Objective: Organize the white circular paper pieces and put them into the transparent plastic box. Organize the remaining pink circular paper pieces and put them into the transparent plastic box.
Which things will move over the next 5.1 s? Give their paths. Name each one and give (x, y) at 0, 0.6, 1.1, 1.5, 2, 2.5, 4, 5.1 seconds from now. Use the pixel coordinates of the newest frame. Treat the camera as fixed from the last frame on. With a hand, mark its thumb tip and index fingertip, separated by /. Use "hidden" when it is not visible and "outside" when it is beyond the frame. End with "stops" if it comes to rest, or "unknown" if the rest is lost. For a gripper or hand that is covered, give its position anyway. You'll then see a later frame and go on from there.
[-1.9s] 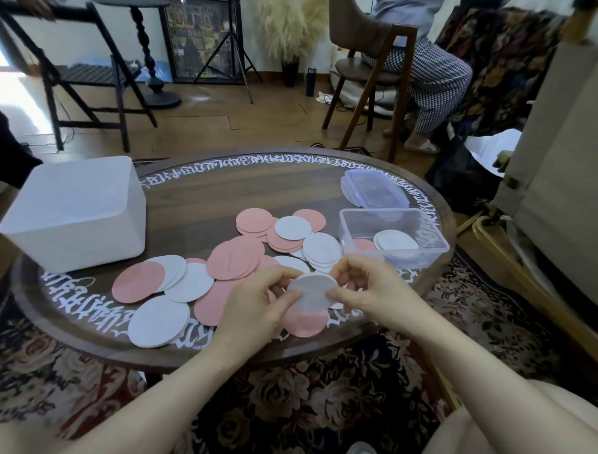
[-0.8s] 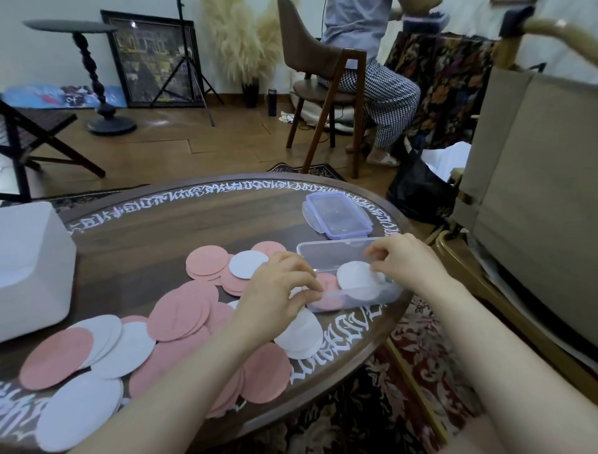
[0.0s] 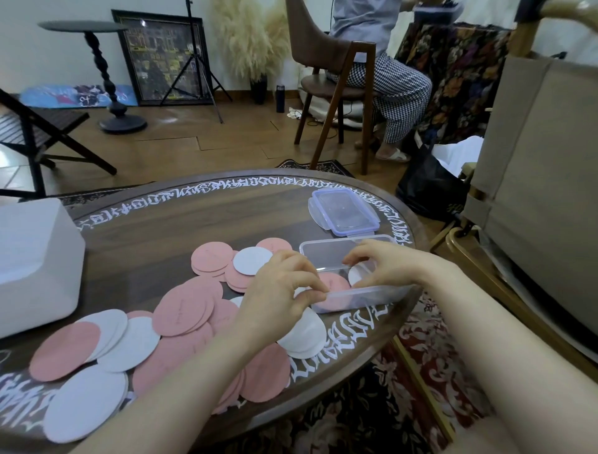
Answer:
stack of white paper circles: (361, 275) (363, 276) (364, 276) (364, 275) (369, 279) (374, 284) stops
stack of pink paper circles: hidden hidden hidden hidden hidden hidden (102, 319) (168, 318)
left hand: (325, 291)/(325, 292) (326, 291)/(325, 292) (327, 292)/(327, 292) (321, 289)/(325, 284) (249, 298)/(258, 277) (165, 333)/(174, 298) (92, 326)/(98, 314) (144, 303)/(163, 305)
right hand: (351, 285)/(340, 261) (354, 287)/(345, 272) (353, 288)/(349, 271) (343, 285)/(348, 272) (314, 281)/(311, 268) (230, 339)/(228, 316) (168, 333)/(198, 285) (193, 305)/(205, 314)

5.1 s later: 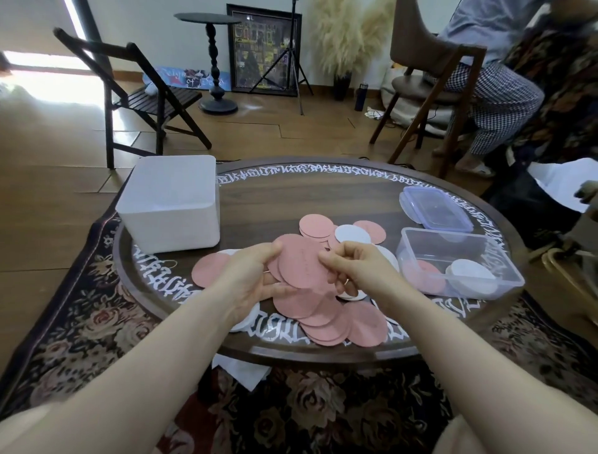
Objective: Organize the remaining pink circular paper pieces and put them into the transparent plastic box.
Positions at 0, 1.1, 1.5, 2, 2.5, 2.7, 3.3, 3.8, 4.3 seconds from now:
stack of pink paper circles: (299, 261) (268, 253) (294, 256) (313, 266) (317, 280) (318, 280) (331, 253) (438, 247) (431, 263)
left hand: (283, 245)/(293, 251) (265, 249)/(264, 251) (283, 251)/(284, 255) (309, 258)/(309, 256) (312, 275)/(309, 272) (311, 275)/(304, 279) (328, 262)/(330, 251) (308, 328)/(325, 272) (317, 323)/(332, 271)
right hand: (319, 256)/(331, 265) (326, 252)/(331, 256) (332, 250)/(335, 257) (323, 265)/(329, 261) (324, 282)/(329, 273) (326, 286)/(332, 277) (348, 254)/(353, 246) (451, 246)/(457, 239) (436, 266)/(440, 258)

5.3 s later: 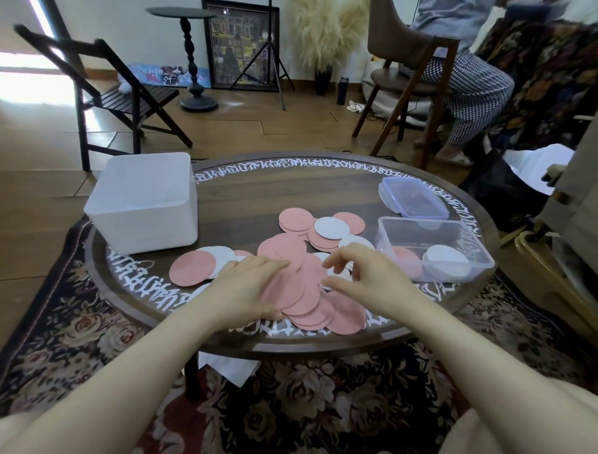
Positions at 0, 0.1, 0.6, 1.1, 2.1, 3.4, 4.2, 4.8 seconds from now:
stack of pink paper circles: (283, 287) (283, 287) (285, 288) (282, 287) (293, 259) (261, 253) (304, 264) (309, 291)
left hand: (288, 310)/(295, 251) (288, 309)/(296, 251) (297, 303)/(302, 247) (284, 288)/(290, 240) (261, 254)/(269, 250) (252, 253)/(250, 245) (298, 266)/(298, 258) (303, 286)/(300, 285)
right hand: (322, 278)/(324, 268) (308, 291)/(313, 273) (285, 307)/(294, 266) (293, 303)/(302, 283) (328, 263)/(326, 250) (290, 302)/(306, 271) (322, 263)/(334, 264) (325, 296)/(324, 283)

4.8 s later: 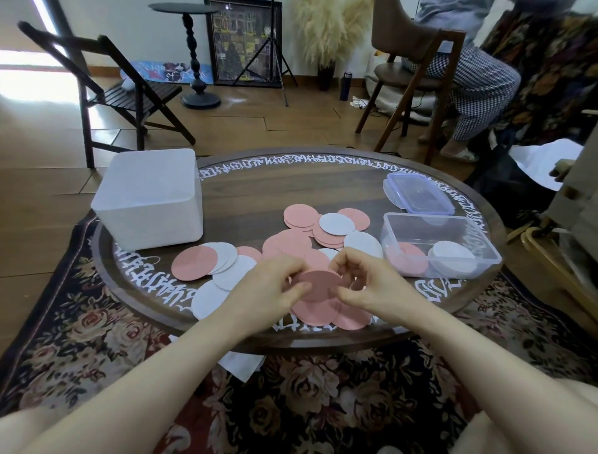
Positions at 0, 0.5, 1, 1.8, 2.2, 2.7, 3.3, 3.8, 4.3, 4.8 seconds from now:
stack of pink paper circles: (316, 286) (315, 288) (324, 261) (412, 246) (410, 251) (411, 255) stops
stack of pink paper circles: hidden hidden hidden (315, 301) (315, 301) (315, 301) (315, 298) (337, 281) (274, 255) (281, 262)
left hand: (310, 281)/(307, 281) (310, 283)/(301, 282) (320, 268)/(317, 260) (314, 325)/(324, 277) (312, 319)/(323, 277) (312, 319)/(323, 267) (318, 320)/(310, 266) (325, 296)/(311, 270) (271, 247)/(270, 255) (268, 257)/(274, 254)
right hand: (332, 291)/(331, 279) (331, 292)/(334, 281) (340, 262)/(348, 256) (415, 249)/(421, 243) (415, 252)/(423, 247) (346, 275)/(348, 263) (316, 321)/(335, 290) (350, 274)/(354, 275) (315, 322)/(333, 289) (339, 285)/(348, 282)

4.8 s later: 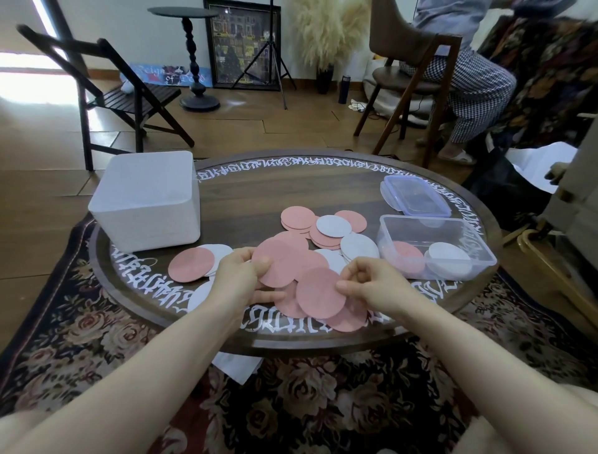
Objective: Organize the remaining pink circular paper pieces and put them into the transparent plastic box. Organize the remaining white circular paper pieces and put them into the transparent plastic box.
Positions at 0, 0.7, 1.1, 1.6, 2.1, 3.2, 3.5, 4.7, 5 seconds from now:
stack of pink paper circles: (278, 263) (281, 258) (287, 267) (314, 277) (320, 293) (427, 220) (409, 242) (401, 255) (401, 255)
stack of white paper circles: (383, 286) (383, 286) (383, 286) (383, 286) (383, 286) (383, 286) (383, 286) (360, 292) (339, 300)
left hand: (264, 259)/(271, 256) (277, 255)/(275, 252) (282, 264)/(283, 258) (310, 278)/(308, 262) (315, 289)/(307, 292) (283, 319)/(292, 276) (291, 317)/(297, 280) (300, 305)/(303, 281) (303, 309)/(307, 288)
right hand: (335, 286)/(344, 284) (339, 326)/(350, 290) (346, 299)/(354, 292) (327, 280)/(331, 266) (325, 299)/(332, 291) (436, 220)/(448, 209) (414, 249)/(422, 239) (361, 315)/(368, 282) (337, 309)/(354, 279)

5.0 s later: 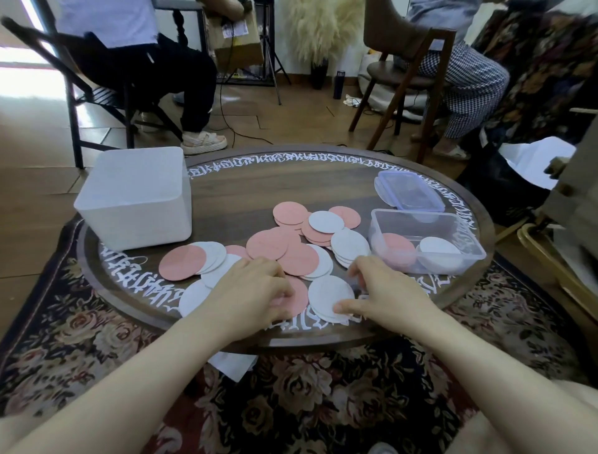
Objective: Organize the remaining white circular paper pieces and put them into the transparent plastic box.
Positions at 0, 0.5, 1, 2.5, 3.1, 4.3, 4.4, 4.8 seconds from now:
stack of white paper circles: (331, 298) (333, 299) (294, 264) (276, 265) (282, 269) (330, 289) (330, 291) (328, 298)
left hand: (297, 306)/(301, 285) (303, 299)/(302, 278) (289, 259)/(286, 268) (277, 263)/(274, 260) (275, 261)/(276, 263) (317, 293)/(311, 286) (319, 297)/(316, 289) (318, 296)/(320, 294)
right hand: (331, 306)/(347, 275) (335, 302)/(343, 289) (334, 273)/(333, 270) (341, 280)/(344, 263) (341, 321)/(348, 278) (334, 296)/(345, 286) (336, 298)/(346, 288) (338, 302)/(345, 292)

